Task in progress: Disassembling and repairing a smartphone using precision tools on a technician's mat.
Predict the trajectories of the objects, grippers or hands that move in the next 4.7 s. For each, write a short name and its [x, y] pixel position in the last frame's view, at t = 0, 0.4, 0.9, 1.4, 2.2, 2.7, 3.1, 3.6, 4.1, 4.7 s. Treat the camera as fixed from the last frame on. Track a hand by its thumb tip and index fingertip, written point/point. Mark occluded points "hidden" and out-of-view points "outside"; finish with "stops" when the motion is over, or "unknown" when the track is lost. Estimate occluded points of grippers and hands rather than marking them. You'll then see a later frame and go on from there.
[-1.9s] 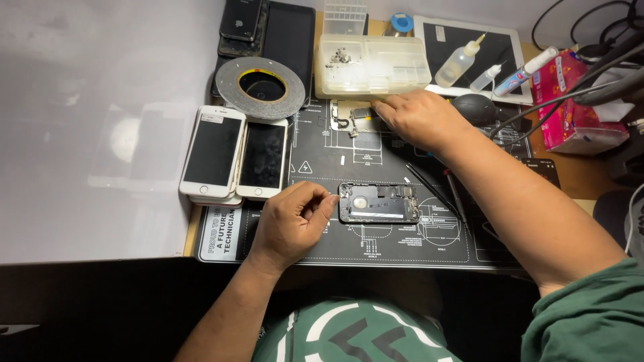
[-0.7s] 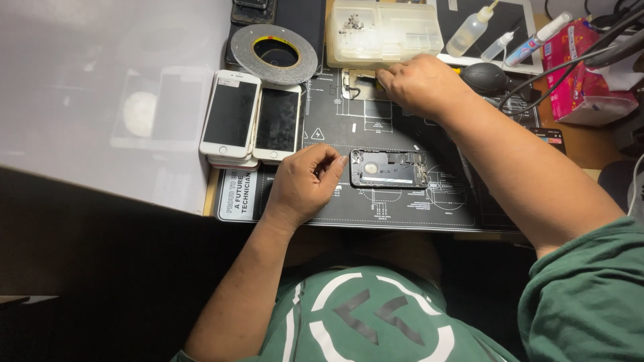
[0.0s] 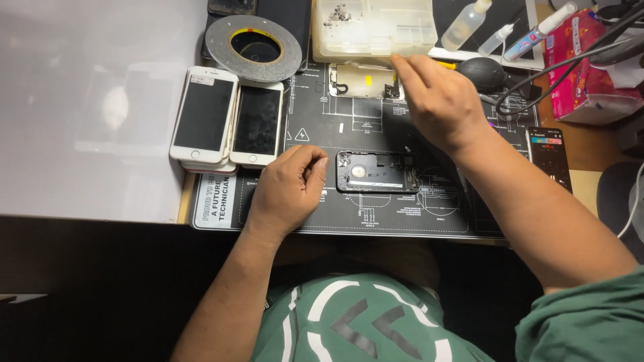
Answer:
narrow silver logic board: [380, 65] [397, 130] [387, 145] [379, 158] [374, 163] stops
left hand: [321, 163]/[323, 169] [344, 188]/[340, 188] [354, 194]/[342, 178] [358, 199]/[350, 184] [352, 207]/[353, 186] stops
right hand: [415, 70]/[396, 55] [416, 139]/[411, 134] [408, 150]/[410, 148] [395, 163]/[399, 163] [393, 168]/[396, 168] [392, 165]/[391, 166] [390, 165]/[393, 166] [387, 164]/[389, 165] stops

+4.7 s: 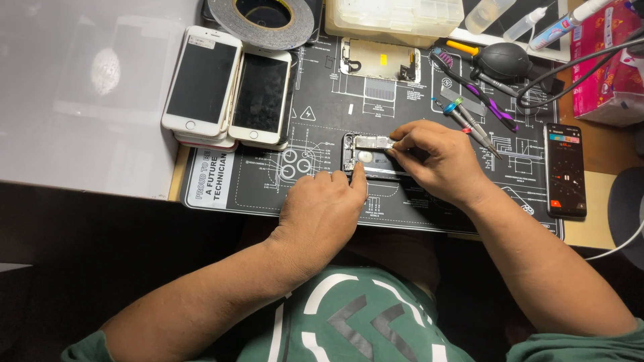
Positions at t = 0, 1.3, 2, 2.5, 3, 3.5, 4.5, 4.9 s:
narrow silver logic board: [380, 143] [381, 143] [379, 142] [380, 141] [381, 142] [381, 141] [396, 141] [394, 140]
left hand: [352, 194]/[354, 171] [360, 195]/[358, 168] [360, 192]/[358, 166] [359, 194]/[359, 167] [359, 195]/[359, 166] [360, 195]/[358, 168] [375, 151]/[379, 132] [372, 149]/[378, 137]
right hand: [395, 148]/[397, 149] [396, 149]/[399, 148] [397, 150]/[389, 147] [397, 149]/[390, 146] [395, 148]/[391, 144] [393, 146]/[390, 143] [414, 164]/[409, 152] [410, 170]/[399, 155]

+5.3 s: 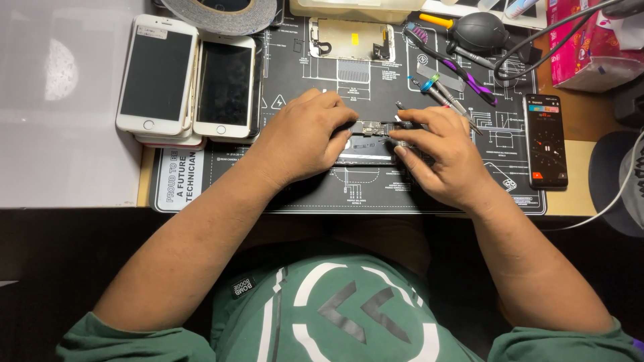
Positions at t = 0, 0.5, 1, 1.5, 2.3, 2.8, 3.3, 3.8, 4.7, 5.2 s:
open black phone housing: [369, 146] [357, 143] [354, 143] [350, 143] [351, 144] [352, 144] [352, 145] [353, 145] [372, 144] [377, 146]
narrow silver logic board: [370, 128] [350, 126] [346, 127] [341, 126] [339, 128] [341, 128] [342, 128] [342, 128] [372, 128] [379, 128]
left hand: [345, 134]/[353, 120] [331, 147]/[341, 94] [318, 162]/[317, 143] [322, 161]/[324, 146] [321, 162]/[323, 150] [323, 163]/[322, 147] [318, 150]/[321, 122] [319, 149]/[329, 136] [348, 148]/[360, 126] [358, 131]/[360, 132]
right hand: [396, 149]/[391, 137] [372, 135]/[360, 125] [377, 136]/[356, 130] [353, 133]/[344, 128] [354, 133]/[341, 128] [355, 134]/[343, 133] [356, 133]/[347, 133] [360, 135]/[349, 133] [406, 141]/[403, 134] [398, 151]/[391, 142]

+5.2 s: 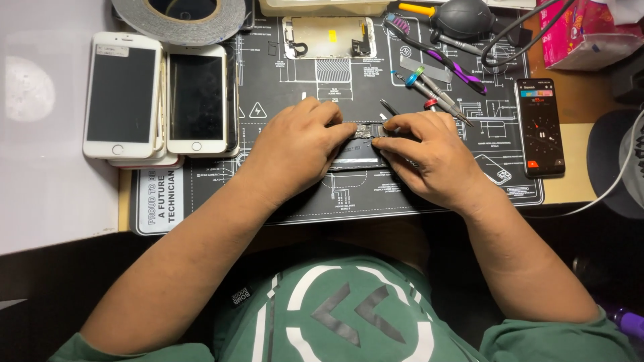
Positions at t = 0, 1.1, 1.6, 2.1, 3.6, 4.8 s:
open black phone housing: [362, 149] [348, 150] [342, 149] [343, 147] [347, 163] [346, 164]
narrow silver logic board: [363, 131] [343, 133] [339, 132] [335, 132] [357, 151] [356, 151]
left hand: [341, 136]/[344, 136] [323, 156]/[325, 139] [330, 169]/[324, 138] [349, 182]/[338, 134] [313, 164]/[325, 130] [315, 162]/[328, 135]
right hand: [385, 153]/[377, 144] [370, 151]/[364, 137] [361, 164]/[359, 138] [359, 166]/[361, 138] [347, 208]/[367, 177] [353, 203]/[365, 177]

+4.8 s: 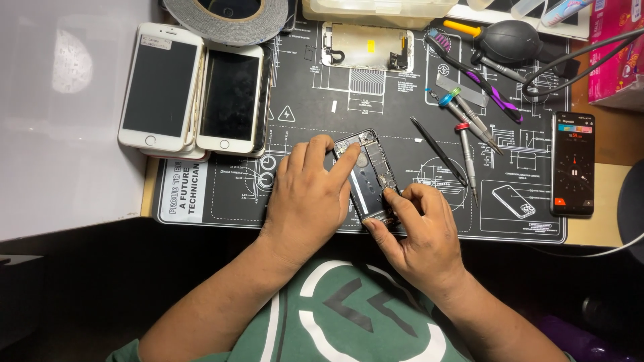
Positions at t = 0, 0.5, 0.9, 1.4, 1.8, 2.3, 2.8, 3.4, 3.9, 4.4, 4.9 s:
narrow silver logic board: [380, 167] [379, 166] [381, 169] [374, 160] [373, 156] [373, 156] [371, 155] [365, 150] stops
left hand: [338, 173]/[355, 148] [343, 170]/[356, 148] [342, 171]/[354, 150] [342, 169]/[355, 148] [340, 174]/[333, 116] [342, 175]/[333, 113] [340, 173]/[332, 114] [339, 174]/[332, 117] [349, 178]/[343, 182] [344, 177]/[340, 183] [341, 176]/[337, 187]
right hand: [370, 218]/[386, 193] [370, 218]/[387, 186] [385, 195]/[391, 163] [369, 182]/[375, 156] [366, 182]/[373, 154] [365, 182]/[374, 156] [364, 182]/[373, 157] [362, 176]/[365, 156] [376, 176]/[355, 153] [374, 170]/[353, 150] [373, 165]/[351, 151]

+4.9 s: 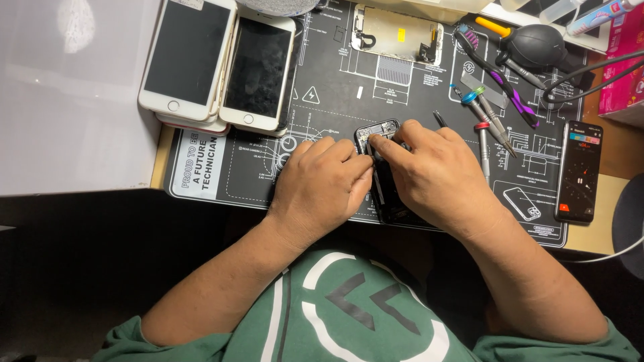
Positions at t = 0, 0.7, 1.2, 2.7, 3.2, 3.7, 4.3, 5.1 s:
open black phone housing: [383, 172] [392, 173] [398, 176] [402, 150] [396, 147] [394, 148] [394, 148] [386, 148]
narrow silver logic board: [386, 139] [402, 157] [412, 175] [403, 134] [398, 132] [399, 132] [399, 132] [389, 129]
left hand: [366, 164]/[359, 175] [390, 186]/[407, 163] [379, 174]/[409, 157] [404, 169]/[383, 133] [396, 167]/[384, 129] [394, 168]/[392, 126] [389, 165]/[392, 132] [387, 167]/[388, 132]
right hand: [395, 156]/[375, 140] [428, 166]/[423, 118] [452, 175]/[452, 144] [460, 165]/[482, 132] [417, 155]/[410, 138] [408, 160]/[407, 140] [406, 170]/[408, 138] [386, 167]/[400, 138]

